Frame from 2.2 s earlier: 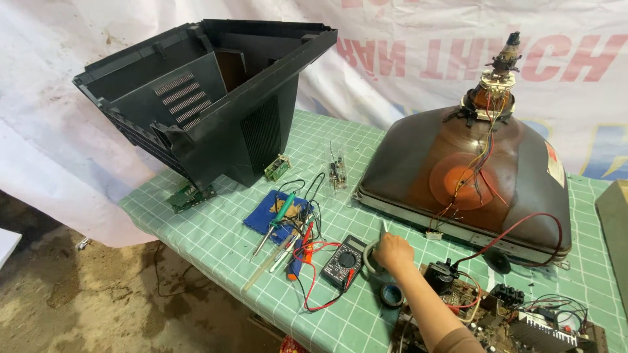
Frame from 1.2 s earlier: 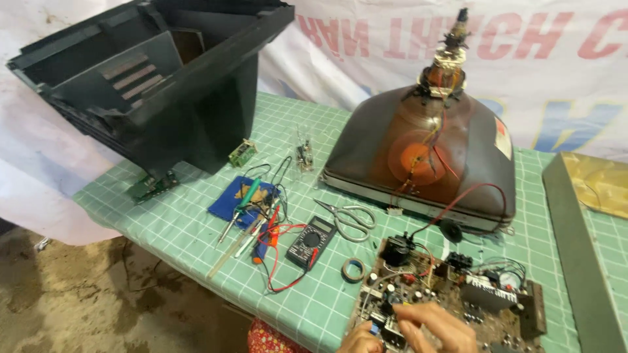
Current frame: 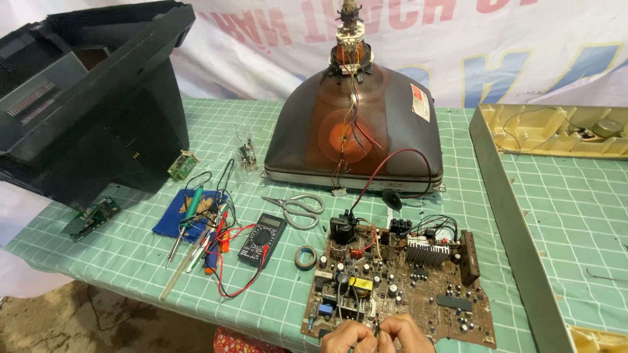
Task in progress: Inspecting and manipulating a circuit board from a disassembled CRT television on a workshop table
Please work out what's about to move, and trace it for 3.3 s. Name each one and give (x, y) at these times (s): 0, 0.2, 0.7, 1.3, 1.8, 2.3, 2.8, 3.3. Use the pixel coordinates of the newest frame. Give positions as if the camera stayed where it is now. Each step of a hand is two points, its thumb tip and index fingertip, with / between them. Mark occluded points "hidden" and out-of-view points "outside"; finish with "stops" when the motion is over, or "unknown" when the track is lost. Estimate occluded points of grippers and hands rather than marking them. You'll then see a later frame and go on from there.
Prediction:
gray cable: (376, 329) (377, 329) (371, 326) (369, 325) (369, 334) (363, 324) (320, 280) (322, 275)
left hand: (374, 334)/(371, 347) (374, 333)/(371, 347) (366, 329)/(375, 340) (369, 330)/(371, 338) (370, 334)/(373, 344) (363, 326)/(359, 321) (351, 340)/(359, 346) (364, 328)/(360, 327)
right hand: (380, 329)/(380, 331) (380, 326)/(379, 330) (376, 323)/(376, 324) (374, 325)/(369, 320) (373, 331)/(374, 335) (371, 324)/(370, 330) (361, 330)/(360, 343) (374, 327)/(371, 327)

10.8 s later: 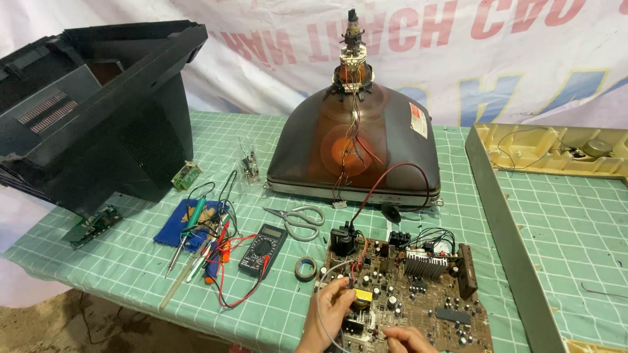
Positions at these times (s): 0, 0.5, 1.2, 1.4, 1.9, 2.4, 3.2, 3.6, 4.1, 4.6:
gray cable: (320, 312) (345, 329) (359, 326) (360, 326) (358, 318) (362, 326) (370, 311) (400, 316) (374, 312) (373, 327)
left hand: (353, 292)/(350, 278) (360, 298)/(363, 281) (352, 296)/(353, 278) (354, 295)/(361, 283) (354, 293)/(362, 286) (356, 296)/(365, 291) (365, 296)/(375, 295) (385, 323)/(374, 330) (358, 316)/(366, 313) (367, 332)/(372, 322)

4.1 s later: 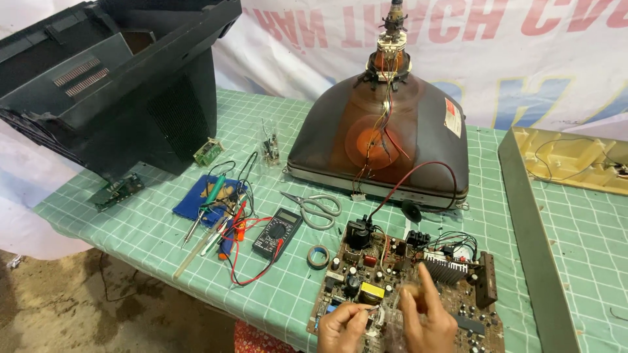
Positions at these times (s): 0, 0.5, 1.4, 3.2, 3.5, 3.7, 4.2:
gray cable: (383, 309) (380, 324) (376, 334) hidden hidden hidden hidden
left hand: (366, 311)/(374, 309) (374, 328)/(380, 319) (374, 332)/(369, 331) (376, 303)/(378, 286) (368, 285)/(371, 276) (375, 272)/(374, 256) (382, 265)/(386, 268)
right hand: (404, 296)/(421, 268) (385, 325)/(382, 316) (378, 328)/(374, 330) unknown

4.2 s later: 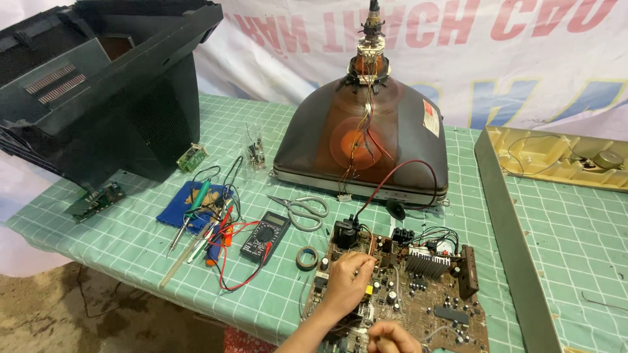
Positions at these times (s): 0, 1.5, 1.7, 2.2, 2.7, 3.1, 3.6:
gray cable: hidden (401, 305) (415, 303) (408, 303) (407, 299) (406, 305) (443, 295)
left hand: (373, 263)/(377, 265) (366, 269)/(372, 278) (363, 269)/(373, 276) (373, 280)/(375, 269) (373, 276)/(374, 271) (369, 275)/(373, 271) (382, 293)/(379, 267)

